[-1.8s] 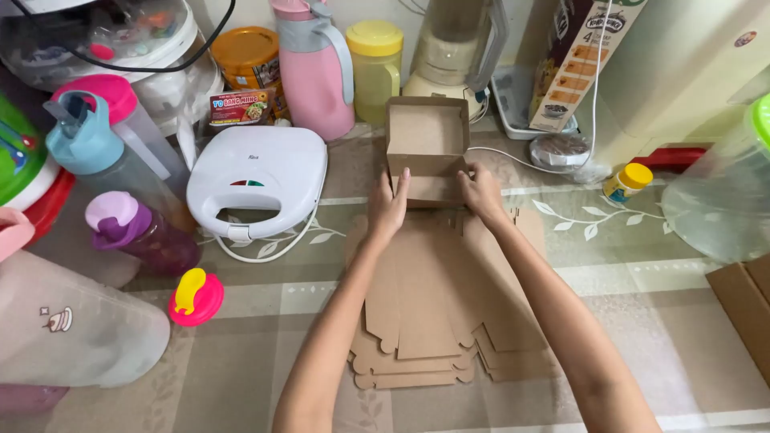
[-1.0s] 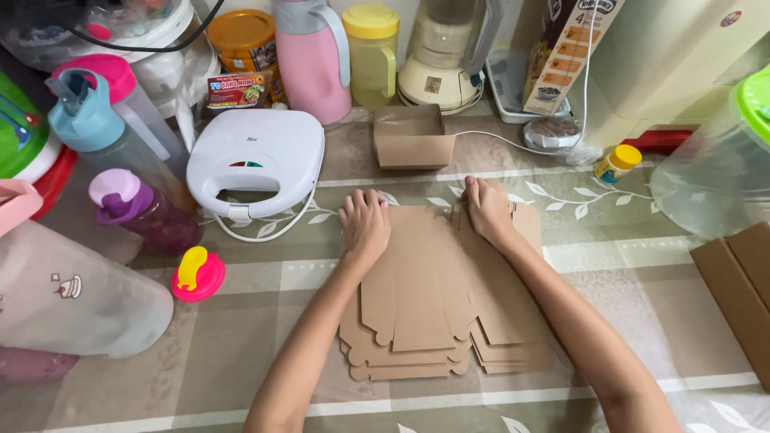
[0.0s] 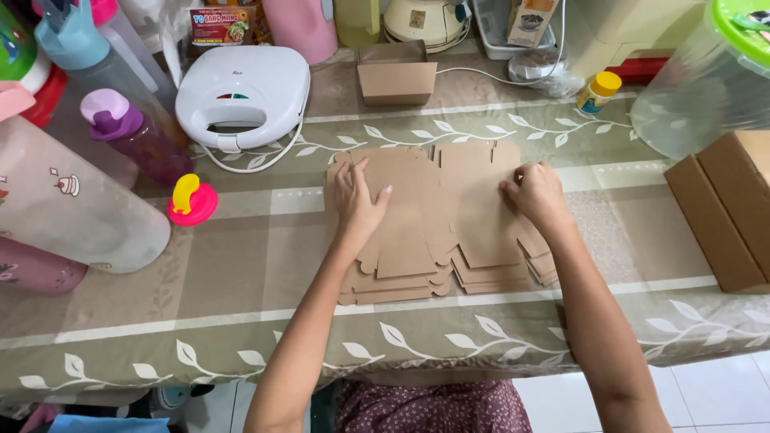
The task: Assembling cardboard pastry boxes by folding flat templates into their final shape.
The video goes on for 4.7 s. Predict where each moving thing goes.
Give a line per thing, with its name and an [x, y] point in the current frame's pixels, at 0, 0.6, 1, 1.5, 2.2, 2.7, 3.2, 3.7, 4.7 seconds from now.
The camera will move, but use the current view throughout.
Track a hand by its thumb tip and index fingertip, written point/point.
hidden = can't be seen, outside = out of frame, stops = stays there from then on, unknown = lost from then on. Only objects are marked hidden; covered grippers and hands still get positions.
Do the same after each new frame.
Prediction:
brown cardboard box template: [443, 208] [454, 206] [497, 123] [434, 190] [432, 177] [431, 178] [430, 182] [432, 179] [438, 174]
left hand: [389, 189]/[366, 158] [388, 186]/[369, 159] [350, 157]/[331, 137] [374, 165]/[377, 161] [409, 225]/[412, 230] [419, 231]/[418, 233] [395, 252]/[409, 234] [408, 244]/[409, 206] [405, 174]/[373, 140]
right hand: [502, 186]/[517, 178] [502, 182]/[527, 155] [602, 103]/[619, 92] [430, 249]/[423, 243] [438, 230]/[441, 228] [432, 226]/[439, 220] [460, 238]/[469, 229] [472, 238]/[478, 222] [480, 179]/[496, 170]

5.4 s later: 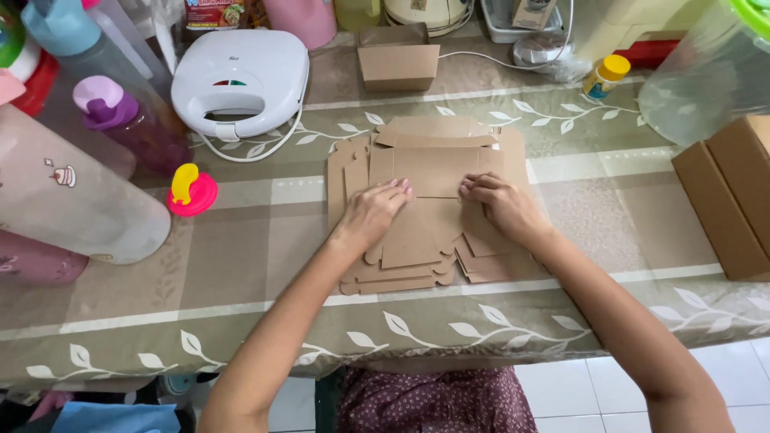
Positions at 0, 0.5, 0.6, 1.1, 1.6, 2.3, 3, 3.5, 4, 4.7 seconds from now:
brown cardboard box template: [436, 161] [438, 162] [437, 162] [447, 127] [441, 136] [436, 155] [438, 159] [444, 137] [440, 152] [448, 125]
left hand: [403, 201]/[410, 195] [371, 174]/[360, 156] [381, 177]/[362, 164] [406, 165]/[396, 160] [404, 161]/[378, 155] [412, 194]/[424, 184] [373, 191]/[382, 184] [402, 186]/[380, 165] [393, 141]/[383, 143] [393, 161]/[380, 145]
right hand: [477, 192]/[463, 196] [493, 169]/[510, 155] [491, 165]/[505, 158] [524, 113]/[521, 112] [476, 155]/[505, 129] [448, 186]/[436, 192] [503, 191]/[488, 188] [501, 177]/[508, 170] [491, 162]/[496, 153] [491, 160]/[494, 151]

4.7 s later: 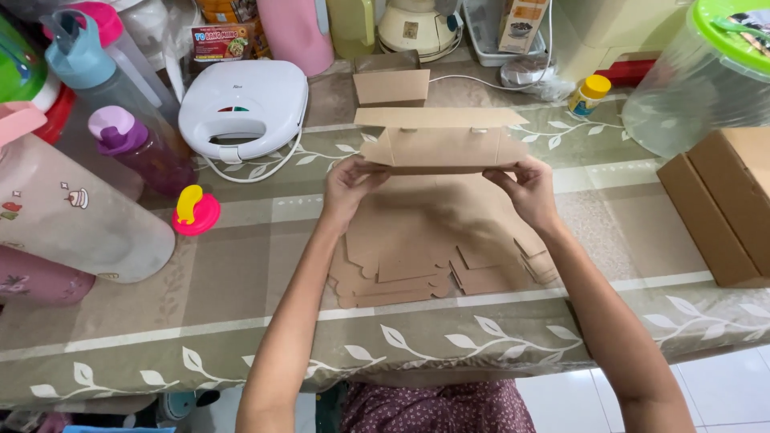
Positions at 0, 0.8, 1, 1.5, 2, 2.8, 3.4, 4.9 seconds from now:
brown cardboard box template: [440, 142] [437, 173] [433, 171] [424, 171] [427, 170] [432, 141] [427, 153] [428, 151]
left hand: [389, 177]/[376, 162] [405, 195]/[373, 190] [402, 201]/[356, 162] [420, 218]/[417, 222] [381, 217]/[394, 215] [373, 155]/[374, 145] [401, 178]/[384, 172] [403, 183]/[390, 172]
right hand: [482, 175]/[485, 166] [455, 208]/[475, 181] [456, 204]/[508, 141] [452, 216]/[437, 222] [489, 212]/[476, 205] [520, 138]/[503, 138] [480, 171]/[484, 165] [472, 175]/[480, 163]

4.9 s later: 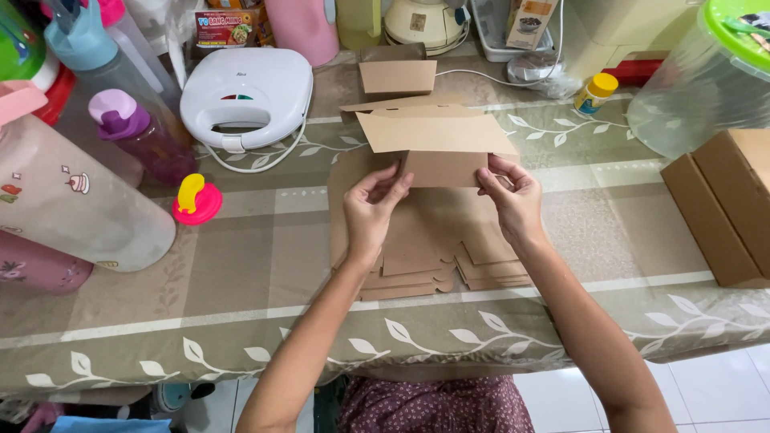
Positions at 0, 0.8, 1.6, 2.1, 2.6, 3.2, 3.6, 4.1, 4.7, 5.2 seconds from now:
brown cardboard box template: [438, 146] [431, 151] [439, 149] [443, 145] [449, 154] [411, 138] [408, 138] [421, 154] [437, 155] [440, 173]
left hand: [414, 178]/[400, 166] [396, 173]/[391, 173] [406, 184]/[398, 181] [400, 176]/[359, 149] [393, 171]/[373, 163] [382, 170]/[377, 158] [385, 166]/[387, 157] [406, 177]/[410, 172] [399, 178]/[390, 182] [411, 178]/[401, 179]
right hand: [481, 172]/[489, 160] [474, 177]/[478, 165] [475, 175]/[475, 173] [477, 178]/[479, 172] [470, 196]/[467, 190] [460, 192]/[468, 165] [487, 174]/[483, 148] [471, 188]/[459, 196] [475, 183]/[476, 185] [484, 175]/[485, 177]

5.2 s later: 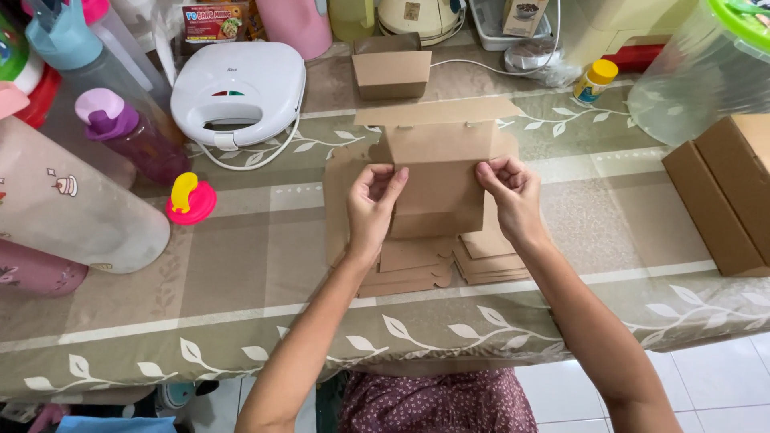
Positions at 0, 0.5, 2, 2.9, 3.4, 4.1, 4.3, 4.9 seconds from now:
brown cardboard box template: [437, 166] [438, 146] [419, 124] [440, 140] [449, 116] [426, 130] [438, 139] [430, 164]
left hand: [407, 171]/[397, 173] [417, 179]/[404, 178] [387, 167]/[393, 166] [399, 171]/[399, 174] [378, 163]/[341, 129] [388, 168]/[391, 179] [400, 176]/[394, 194] [389, 172]/[385, 184]
right hand: [482, 167]/[483, 169] [479, 169]/[481, 173] [493, 156]/[490, 134] [487, 161]/[489, 169] [492, 158]/[496, 158] [482, 157]/[518, 137] [500, 152]/[519, 122] [467, 169]/[460, 164]

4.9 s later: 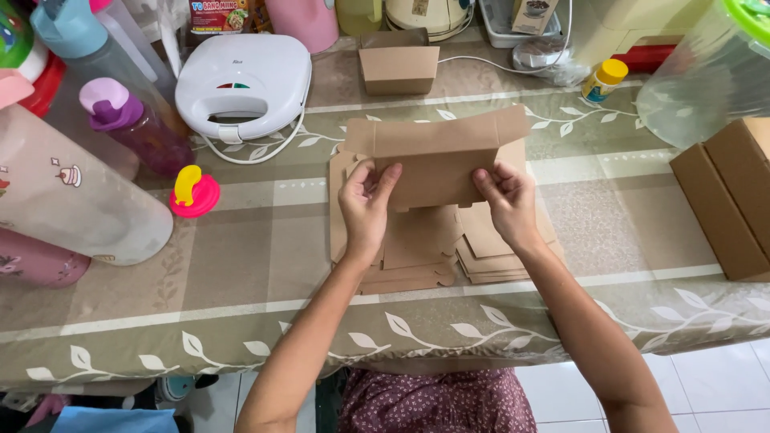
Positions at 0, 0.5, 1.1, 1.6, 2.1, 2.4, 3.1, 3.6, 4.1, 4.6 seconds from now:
brown cardboard box template: [437, 160] [448, 160] [444, 145] [436, 146] [442, 151] [441, 151] [435, 156] [441, 161] [458, 164] [463, 166]
left hand: [395, 168]/[390, 179] [418, 177]/[409, 179] [404, 169]/[396, 169] [393, 162]/[330, 128] [387, 163]/[358, 128] [384, 161]/[387, 142] [396, 169]/[403, 179] [404, 171]/[408, 172] [406, 173]/[386, 126] [425, 198]/[420, 192]
right hand: [474, 166]/[467, 160] [504, 154]/[508, 158] [482, 162]/[488, 162] [475, 171]/[482, 174] [476, 174]/[485, 176] [470, 177]/[478, 176] [493, 159]/[489, 147] [498, 161]/[493, 168] [557, 135]/[552, 133] [549, 151]/[587, 117]

